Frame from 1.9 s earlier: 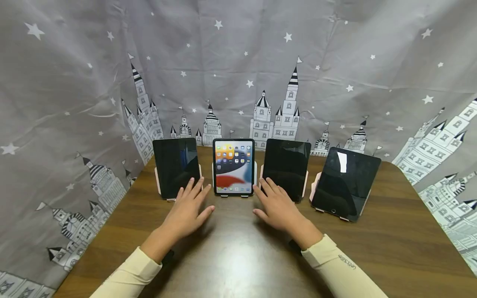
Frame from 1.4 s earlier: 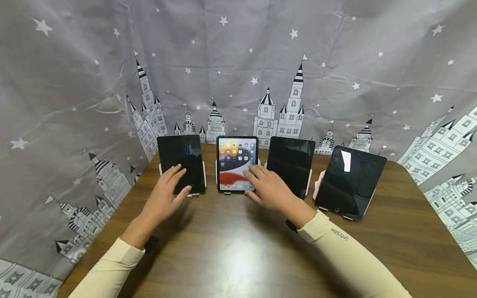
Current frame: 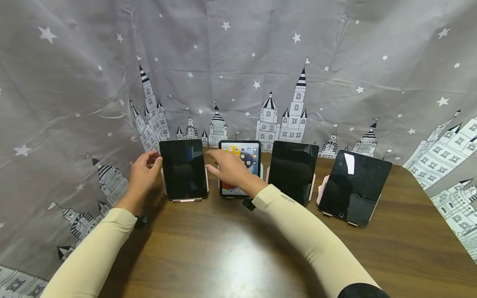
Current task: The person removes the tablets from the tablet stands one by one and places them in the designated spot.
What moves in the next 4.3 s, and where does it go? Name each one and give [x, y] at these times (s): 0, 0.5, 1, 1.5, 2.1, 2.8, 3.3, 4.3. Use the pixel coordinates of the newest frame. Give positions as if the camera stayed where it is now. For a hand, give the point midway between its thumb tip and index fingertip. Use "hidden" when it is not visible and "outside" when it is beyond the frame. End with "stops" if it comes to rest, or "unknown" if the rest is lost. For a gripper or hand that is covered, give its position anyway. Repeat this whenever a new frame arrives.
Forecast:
black tablet with dark screen: [184, 169] [184, 169] [184, 169] [183, 170] [183, 171] [181, 174] [179, 193] [175, 227]
left hand: [158, 155] [158, 153] [160, 151] [158, 151] [157, 155] [155, 155] [157, 168] [160, 202]
right hand: [206, 159] [202, 155] [200, 152] [199, 151] [201, 153] [201, 155] [202, 170] [201, 204]

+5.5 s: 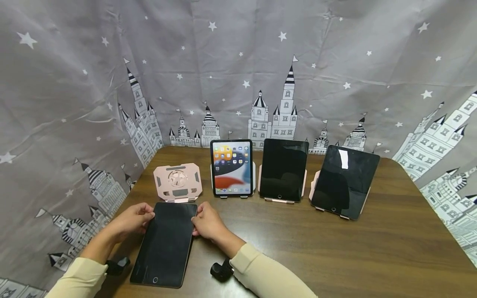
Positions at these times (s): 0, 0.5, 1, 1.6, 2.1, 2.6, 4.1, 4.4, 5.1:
black tablet with dark screen: [165, 243] [166, 248] [167, 246] [167, 246] [173, 249] stops
left hand: [153, 218] [153, 221] [153, 222] [153, 222] [158, 206] [193, 176] [212, 153] stops
right hand: [193, 218] [194, 221] [195, 222] [195, 221] [202, 209] [243, 178] [253, 150] stops

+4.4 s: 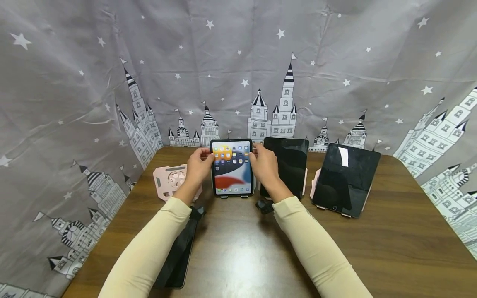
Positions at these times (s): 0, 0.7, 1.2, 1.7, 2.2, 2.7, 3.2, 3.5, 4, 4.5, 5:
tablet with lit screen: [232, 167] [232, 168] [232, 169] [232, 177] [229, 190] [225, 199] [222, 207] [220, 212] [219, 221] [218, 229] [217, 238]
left hand: [212, 153] [211, 155] [212, 156] [211, 163] [207, 172] [203, 181] [201, 187] [200, 192] [199, 199] [199, 208] [197, 217]
right hand: [252, 148] [253, 149] [254, 151] [254, 158] [251, 168] [248, 178] [246, 185] [245, 190] [245, 196] [244, 204] [242, 214]

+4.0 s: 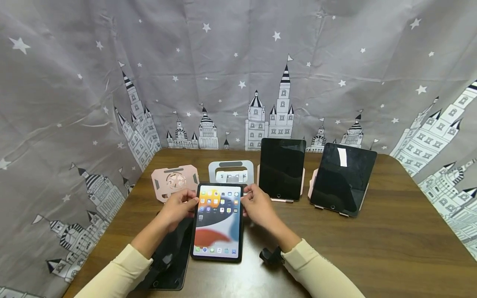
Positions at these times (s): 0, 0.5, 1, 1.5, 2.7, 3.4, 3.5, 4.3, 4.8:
tablet with lit screen: [218, 221] [217, 230] [216, 238] [215, 243] [215, 247] stops
left hand: [197, 200] [197, 209] [196, 217] [197, 221] [197, 226] [197, 226] [197, 226] [202, 220] [234, 185]
right hand: [243, 196] [243, 205] [241, 214] [241, 219] [242, 224] [241, 224] [241, 224] [241, 220] [271, 187]

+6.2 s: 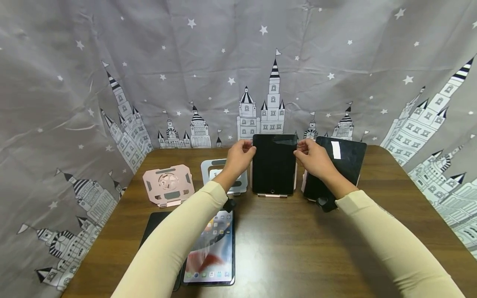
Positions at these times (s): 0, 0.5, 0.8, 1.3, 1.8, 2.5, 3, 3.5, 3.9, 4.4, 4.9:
black tablet with dark screen: [274, 164] [274, 164] [274, 164] [274, 165] [274, 166] [275, 167] [274, 173] [271, 181] [270, 190] [266, 200] [263, 216]
left hand: [254, 145] [255, 145] [254, 146] [255, 148] [254, 150] [254, 151] [254, 156] [251, 164] [249, 170] [245, 179] [240, 194]
right hand: [298, 148] [298, 148] [298, 149] [298, 150] [299, 151] [300, 152] [300, 157] [298, 165] [296, 172] [292, 181] [287, 194]

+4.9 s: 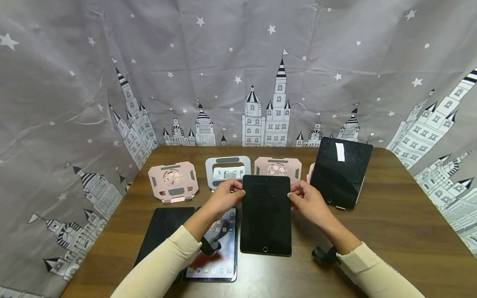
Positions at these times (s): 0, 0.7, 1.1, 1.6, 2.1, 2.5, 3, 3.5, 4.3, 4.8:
black tablet with dark screen: [266, 214] [264, 229] [265, 237] [265, 241] stops
left hand: [244, 192] [241, 206] [241, 214] [239, 217] [239, 218] [239, 218] [241, 219] [251, 212] [304, 170] [310, 155]
right hand: [291, 194] [288, 208] [287, 215] [286, 219] [287, 220] [287, 220] [286, 220] [299, 207] [363, 174] [372, 163]

